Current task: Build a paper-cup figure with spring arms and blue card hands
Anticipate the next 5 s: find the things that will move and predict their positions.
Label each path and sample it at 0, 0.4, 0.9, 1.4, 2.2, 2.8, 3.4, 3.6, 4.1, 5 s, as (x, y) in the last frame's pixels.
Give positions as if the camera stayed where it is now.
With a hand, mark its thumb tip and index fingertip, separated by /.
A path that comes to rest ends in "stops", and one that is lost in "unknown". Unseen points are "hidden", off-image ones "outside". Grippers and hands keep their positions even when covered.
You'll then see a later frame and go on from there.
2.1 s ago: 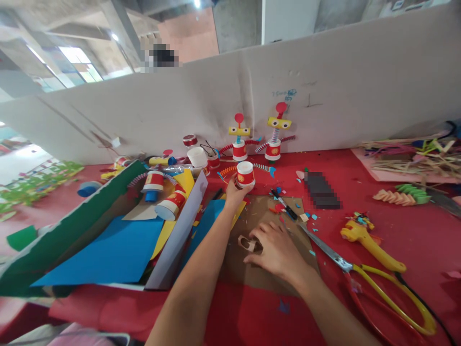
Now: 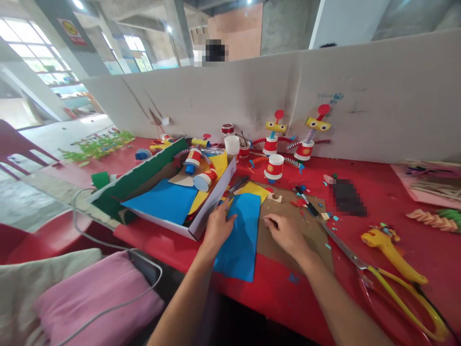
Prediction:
long blue card sheet: (240, 235) (243, 236) (252, 218) (276, 251) (261, 293) (271, 243) (275, 249) (274, 249) (278, 243) (277, 240)
left hand: (234, 214)/(229, 198) (238, 225)/(230, 200) (236, 203)/(233, 192) (232, 235)/(226, 223) (224, 247)/(224, 238) (240, 219)/(239, 213) (265, 264)/(268, 247) (252, 256)/(261, 255) (246, 235)/(246, 234) (245, 229)/(242, 218)
right hand: (266, 219)/(262, 224) (267, 219)/(260, 219) (274, 210)/(269, 209) (305, 246)/(300, 236) (313, 229)/(307, 218) (306, 248)/(306, 232) (289, 267)/(273, 251) (297, 273)/(279, 257) (311, 254)/(310, 241) (312, 252)/(307, 236)

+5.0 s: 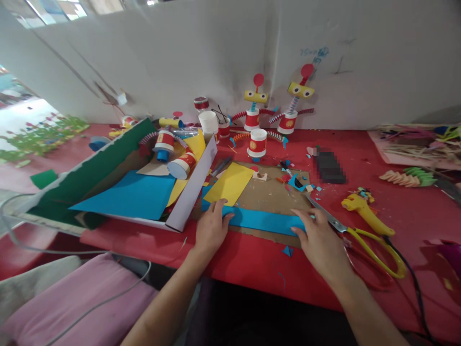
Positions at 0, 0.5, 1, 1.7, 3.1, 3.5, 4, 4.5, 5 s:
long blue card sheet: (263, 221) (263, 221) (261, 222) (261, 221) (259, 196) (277, 183) (293, 177) (275, 188) (266, 180)
left hand: (230, 213)/(226, 203) (251, 235)/(256, 220) (246, 248)/(242, 217) (255, 241)/(255, 217) (259, 200)/(260, 202) (274, 183)/(270, 187) (250, 175)/(244, 181) unknown
right hand: (298, 225)/(292, 210) (288, 239)/(258, 228) (314, 250)/(284, 227) (279, 245)/(277, 223) (282, 201)/(284, 203) (277, 188)/(276, 191) (294, 181)/(293, 188) (282, 190)/(282, 196) (298, 184)/(296, 185)

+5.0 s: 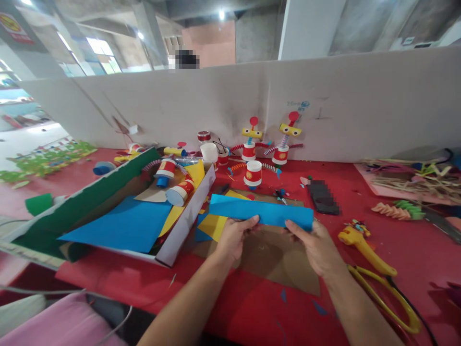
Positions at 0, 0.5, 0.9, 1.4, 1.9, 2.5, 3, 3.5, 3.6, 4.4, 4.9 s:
long blue card sheet: (262, 212) (267, 211) (270, 213) (269, 216) (261, 211) (247, 217) (246, 215) (261, 242) (252, 243) (255, 252) (257, 242)
left hand: (259, 215)/(253, 218) (229, 199)/(225, 203) (231, 202)/(228, 206) (228, 207)/(225, 206) (214, 194)/(217, 194) (247, 209)/(252, 206) (256, 216)/(252, 216) (251, 258)/(259, 238) (242, 251)/(251, 232) (262, 242)/(267, 240) (251, 235)/(255, 231)
right hand: (293, 218)/(292, 218) (293, 221)/(294, 225) (301, 222)/(303, 226) (303, 224)/(304, 223) unknown

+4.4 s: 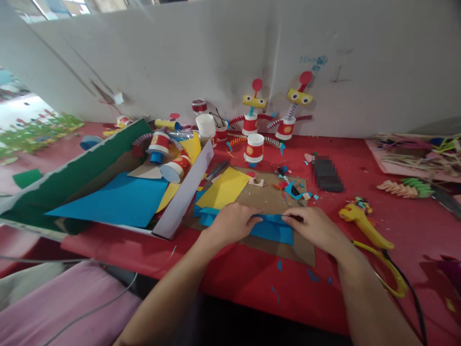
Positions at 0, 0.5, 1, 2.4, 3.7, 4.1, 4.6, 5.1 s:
long blue card sheet: (252, 227) (255, 217) (252, 219) (250, 223) (249, 224) (249, 224) (245, 221) (244, 222)
left hand: (260, 218)/(264, 216) (249, 211)/(253, 208) (245, 208)/(249, 212) (236, 210)/(241, 207) (229, 209)/(234, 205) (224, 211)/(233, 205) (236, 225)/(235, 204) (231, 222)/(226, 199)
right hand: (283, 216)/(279, 223) (277, 211)/(270, 208) (279, 212)/(270, 212) (285, 225)/(272, 217) (291, 227)/(270, 218) (291, 227)/(269, 220) (268, 228)/(262, 214) (265, 238)/(260, 217)

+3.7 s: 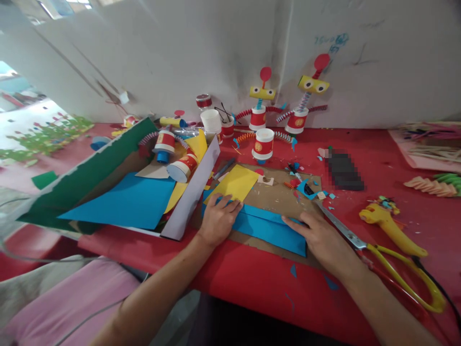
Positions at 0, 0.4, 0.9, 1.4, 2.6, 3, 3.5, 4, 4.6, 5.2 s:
left hand: (238, 209)/(243, 204) (233, 211)/(242, 204) (246, 226)/(244, 204) (240, 223)/(235, 199) (256, 241)/(260, 231) (257, 236)/(256, 237) (239, 221)/(237, 225) (242, 221)/(236, 223) (238, 217)/(240, 215) (235, 229)/(237, 224)
right hand: (304, 229)/(282, 218) (305, 228)/(281, 221) (280, 230)/(273, 214) (276, 239)/(271, 217) (288, 248)/(283, 231) (284, 245)/(283, 232) (289, 229)/(291, 233) (289, 226)/(292, 232) (294, 234)/(286, 232) (301, 241)/(289, 233)

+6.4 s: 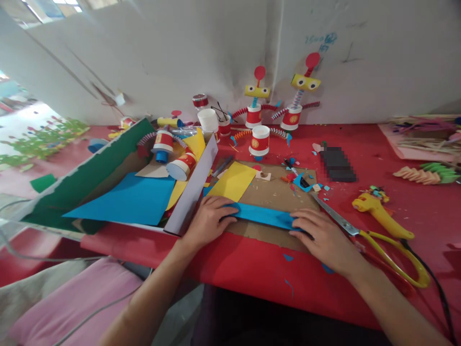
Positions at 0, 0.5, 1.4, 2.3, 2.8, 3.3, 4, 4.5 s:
left hand: (235, 217)/(237, 212) (250, 226)/(257, 218) (251, 224)/(253, 221) (260, 234)/(256, 214) (241, 226)/(233, 202) (256, 234)/(254, 237) (241, 216)/(237, 219) (242, 217)/(236, 218)
right hand: (292, 229)/(293, 228) (289, 232)/(282, 229) (282, 229)/(276, 227) (272, 223)/(264, 216) (282, 236)/(278, 214) (286, 239)/(279, 234) (286, 225)/(296, 229) (294, 225)/(298, 228)

